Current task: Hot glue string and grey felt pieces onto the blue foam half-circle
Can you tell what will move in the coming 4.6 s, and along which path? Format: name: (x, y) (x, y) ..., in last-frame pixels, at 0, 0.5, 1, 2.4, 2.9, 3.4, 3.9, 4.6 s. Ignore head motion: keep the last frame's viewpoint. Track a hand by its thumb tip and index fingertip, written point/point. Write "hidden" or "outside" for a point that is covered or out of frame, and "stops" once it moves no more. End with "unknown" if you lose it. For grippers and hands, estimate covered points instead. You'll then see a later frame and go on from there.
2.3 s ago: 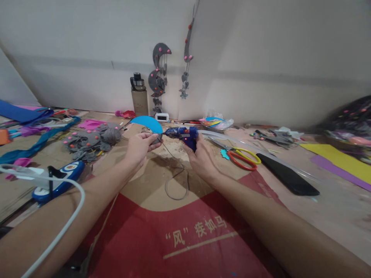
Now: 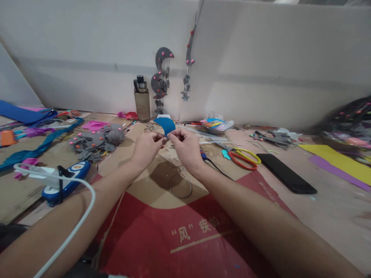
blue foam half-circle: (166, 126) (166, 126) (163, 124) (163, 126) (167, 132) (173, 128) (174, 130) (163, 123)
blue hot glue gun: (203, 156) (203, 156) (203, 156) (203, 156) (203, 156) (203, 156) (203, 156) (191, 145)
grey string: (180, 178) (180, 178) (179, 178) (179, 178) (180, 181) (180, 182) (180, 181) (174, 165)
left hand: (168, 138)/(168, 141) (167, 139)/(167, 141) (170, 136)/(168, 139) (168, 135)/(166, 137) (175, 142)/(173, 141) (166, 136)/(164, 139) (167, 136)/(166, 136) (157, 131)/(157, 131)

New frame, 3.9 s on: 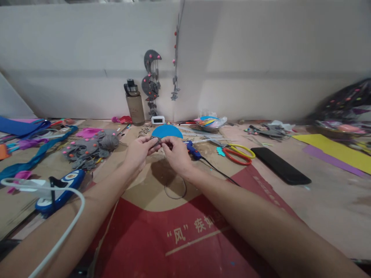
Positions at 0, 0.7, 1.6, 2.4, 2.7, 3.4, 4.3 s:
blue foam half-circle: (166, 132) (155, 126) (152, 131) (152, 131) (154, 131) (154, 131) (152, 130)
blue hot glue gun: (193, 151) (183, 146) (183, 114) (166, 131) (167, 131) (167, 134) (169, 135)
grey string: (175, 182) (168, 167) (170, 170) stops
left hand: (159, 139)/(158, 139) (149, 134)/(149, 135) (147, 138)/(147, 139) (148, 138)/(148, 141) (151, 138)/(150, 141) (151, 137)/(150, 141) (148, 135)/(148, 139)
right hand: (164, 143)/(160, 144) (189, 149)/(194, 147) (178, 129)/(179, 123) (167, 146)/(165, 143) (168, 146)/(166, 143) (168, 147)/(167, 143) (170, 146)/(168, 141)

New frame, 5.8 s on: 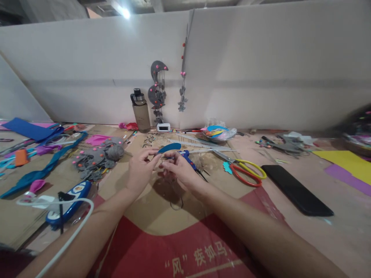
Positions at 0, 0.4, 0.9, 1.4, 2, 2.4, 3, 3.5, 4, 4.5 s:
blue foam half-circle: (169, 148) (168, 147) (172, 149) (172, 149) (174, 149) (175, 149) (177, 150) (181, 149) (163, 146) (160, 147)
left hand: (160, 154)/(161, 154) (162, 154)/(162, 155) (165, 157)/(164, 157) (163, 154)/(162, 155) (164, 155)/(165, 156) (164, 155)/(166, 157) (161, 154)/(162, 153) (169, 160)/(162, 158) (168, 159)/(165, 162) (166, 158)/(164, 158)
right hand: (162, 163)/(165, 157) (165, 161)/(165, 164) (167, 158)/(168, 161) (171, 156)/(170, 159) (172, 155)/(171, 159) (173, 155)/(173, 159) (172, 156)/(171, 159) (175, 154)/(175, 157) (171, 159)/(170, 159) (171, 159)/(173, 157)

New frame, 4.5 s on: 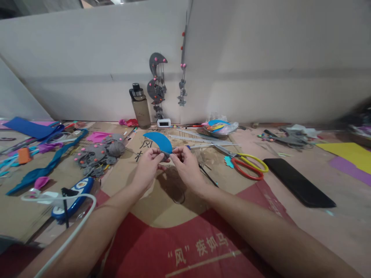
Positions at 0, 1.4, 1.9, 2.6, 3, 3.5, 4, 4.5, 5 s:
blue foam half-circle: (161, 142) (144, 137) (143, 136) (144, 135) (144, 135) (145, 135) (142, 134) (140, 134) (145, 134)
blue hot glue gun: (188, 148) (182, 152) (185, 136) (174, 142) (172, 144) (172, 145) (173, 144) (174, 144) (181, 149)
grey string: (178, 190) (174, 177) (174, 176) (178, 180) (178, 180) (178, 180) (176, 178) (168, 178) (167, 177)
left hand: (167, 153)/(164, 153) (151, 145)/(148, 146) (151, 145)/(148, 146) (152, 146)/(151, 148) (154, 146)/(152, 148) (153, 146)/(151, 148) (151, 144)/(149, 146) (148, 143)/(147, 145) (153, 145)/(150, 146)
right hand: (172, 154)/(173, 152) (187, 160)/(189, 159) (185, 147)/(187, 143) (175, 154)/(173, 147) (173, 155)/(172, 148) (174, 156)/(173, 149) (174, 155)/(175, 151) (176, 155)/(175, 149) (183, 153)/(187, 153)

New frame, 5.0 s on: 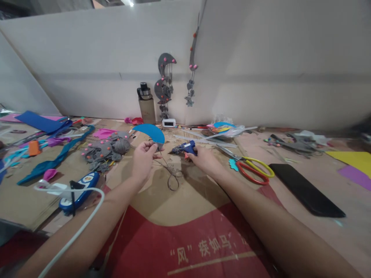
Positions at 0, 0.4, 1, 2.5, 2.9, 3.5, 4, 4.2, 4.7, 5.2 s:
blue foam half-circle: (151, 132) (165, 139) (163, 138) (168, 143) (170, 144) (181, 145) (181, 144) (173, 140) (170, 137) (164, 135)
blue hot glue gun: (186, 148) (197, 151) (197, 151) (197, 151) (197, 151) (197, 151) (197, 151) (197, 151) (187, 151) (201, 133)
left hand: (159, 143)/(156, 144) (165, 149)/(164, 148) (169, 150)/(165, 151) (173, 151)/(170, 156) (177, 158)/(171, 155) (172, 151)/(169, 154) (172, 151)/(170, 151) (165, 145)/(164, 147) (163, 144)/(161, 145) (158, 143)/(157, 143)
right hand: (188, 153)/(192, 154) (168, 158)/(172, 148) (178, 149)/(178, 151) (180, 150)/(180, 154) (180, 152)/(179, 155) (176, 156)/(171, 155) (177, 156)/(171, 157) (178, 154)/(174, 155) (189, 158)/(192, 152) (198, 145)/(199, 140)

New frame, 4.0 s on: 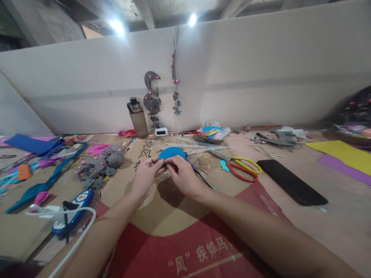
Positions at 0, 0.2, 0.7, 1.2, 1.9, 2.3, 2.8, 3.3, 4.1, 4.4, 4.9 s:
blue foam half-circle: (172, 153) (163, 149) (161, 147) (156, 146) (152, 149) (157, 148) (157, 148) (157, 148) (155, 148) stops
blue hot glue gun: (192, 165) (192, 165) (179, 158) (190, 140) (172, 148) (169, 152) (169, 153) (169, 154) (170, 153) stops
left hand: (163, 160)/(162, 161) (156, 156)/(156, 157) (154, 154)/(154, 155) (150, 154)/(150, 154) (153, 156)/(153, 157) (155, 157)/(153, 159) (155, 156)/(153, 159) (156, 157)/(153, 159) (152, 155)/(152, 157) (152, 154)/(151, 157) (150, 154)/(150, 155)
right hand: (169, 165)/(164, 166) (169, 162)/(166, 164) (182, 165)/(185, 159) (189, 151)/(190, 146) (172, 159)/(171, 153) (170, 162)/(168, 153) (169, 163)/(167, 154) (169, 163)/(166, 154) (171, 163)/(169, 153) stops

